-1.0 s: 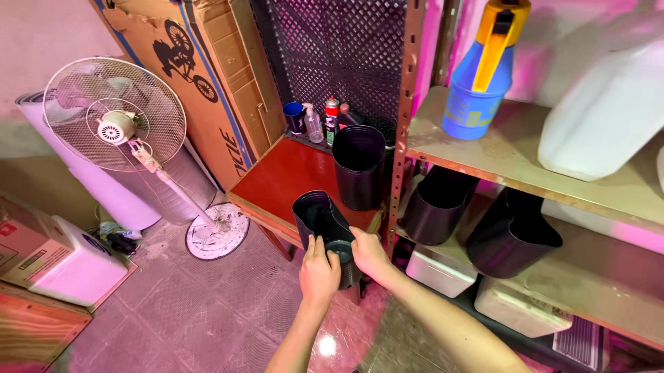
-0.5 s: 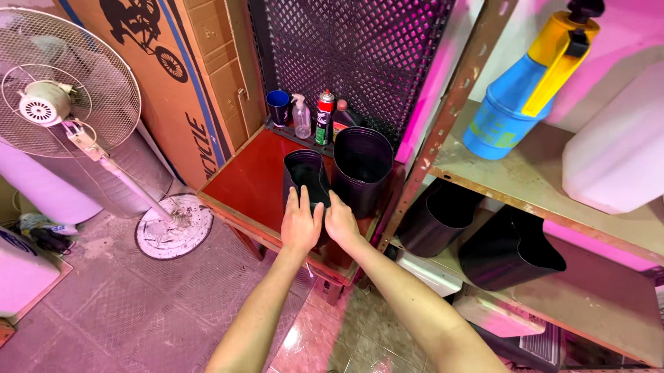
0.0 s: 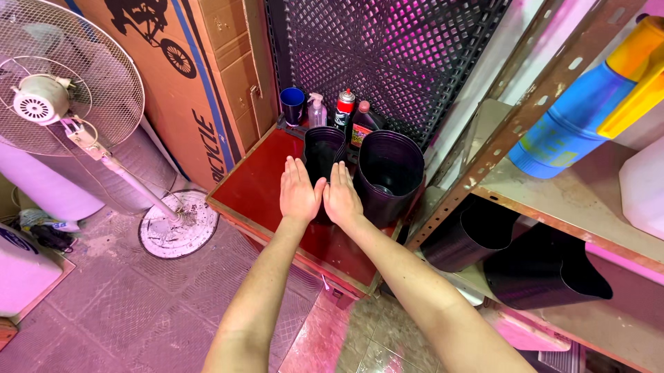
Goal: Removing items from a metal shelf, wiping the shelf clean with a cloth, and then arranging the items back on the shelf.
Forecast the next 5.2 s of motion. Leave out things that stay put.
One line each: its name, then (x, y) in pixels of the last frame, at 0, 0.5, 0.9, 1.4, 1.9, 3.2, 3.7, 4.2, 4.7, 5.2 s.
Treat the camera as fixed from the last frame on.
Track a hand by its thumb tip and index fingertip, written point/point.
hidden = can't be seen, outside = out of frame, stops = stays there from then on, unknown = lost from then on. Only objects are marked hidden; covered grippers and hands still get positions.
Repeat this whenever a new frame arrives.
black plastic plant pot: (324, 164) (319, 150) (339, 159) stops
black plastic plant pot: (545, 269) (545, 269) (545, 269) (545, 269) (554, 281) (507, 303) (354, 268) (289, 206) (286, 177) (281, 159)
left hand: (325, 176)/(298, 159) (324, 161)/(295, 144) (336, 195)/(310, 173) (514, 268)/(505, 239) (570, 262)/(542, 237) (522, 323)/(510, 291) (364, 312)/(346, 282) (279, 223)/(267, 202) (287, 178)/(267, 164) (279, 152)/(262, 140)
right hand: (326, 185)/(335, 165) (324, 167)/(331, 148) (338, 197)/(341, 173) (519, 274)/(533, 255) (603, 277)/(624, 271) (568, 322)/(553, 302) (410, 287)/(395, 271) (322, 215)/(312, 196) (296, 188)/(305, 160) (286, 165)/(291, 141)

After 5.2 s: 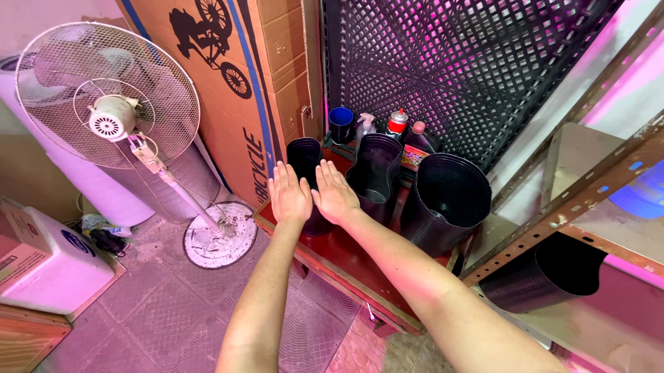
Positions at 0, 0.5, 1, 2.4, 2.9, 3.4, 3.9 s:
black plastic plant pot: (539, 275) (539, 275) (539, 275) (562, 276) (563, 303) (440, 339) (390, 277)
left hand: (304, 178)/(288, 164) (302, 175)/(289, 157) (439, 251)/(434, 228) (552, 259)/(543, 251) (538, 291)/(531, 279) (414, 344)/(407, 324) (380, 297)/(367, 278)
right hand: (311, 191)/(317, 166) (309, 194)/(312, 169) (432, 271)/(440, 244) (589, 287)/(587, 282) (588, 326)/(577, 319) (470, 361)/(458, 339) (418, 276)/(417, 261)

